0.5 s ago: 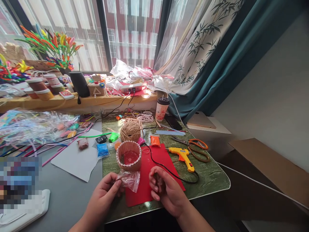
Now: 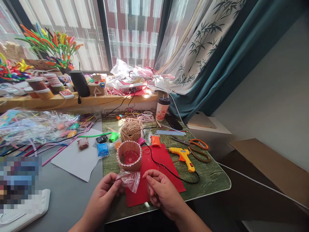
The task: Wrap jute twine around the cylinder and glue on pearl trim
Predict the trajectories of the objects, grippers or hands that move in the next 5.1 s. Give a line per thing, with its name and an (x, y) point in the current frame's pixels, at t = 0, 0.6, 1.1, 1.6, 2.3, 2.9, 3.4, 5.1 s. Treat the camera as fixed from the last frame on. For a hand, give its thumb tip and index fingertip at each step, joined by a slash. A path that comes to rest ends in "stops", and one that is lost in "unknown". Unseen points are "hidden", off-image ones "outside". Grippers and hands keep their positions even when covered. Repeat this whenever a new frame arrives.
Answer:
small clear plastic bag: (130, 180) (131, 181) (130, 177) (132, 183) (133, 186) (135, 192) (132, 191) (133, 198)
left hand: (121, 178)/(120, 185) (121, 180)/(119, 185) (121, 180)/(120, 185) (125, 185)/(125, 179) (128, 189)/(130, 178) (131, 187)/(130, 193) (133, 191)/(129, 183) (128, 182)/(126, 192)
right hand: (145, 176)/(143, 178) (140, 182)/(138, 183) (138, 182)/(135, 178) (132, 187)/(127, 190) (128, 200)/(122, 189) (127, 211)/(124, 209) unknown

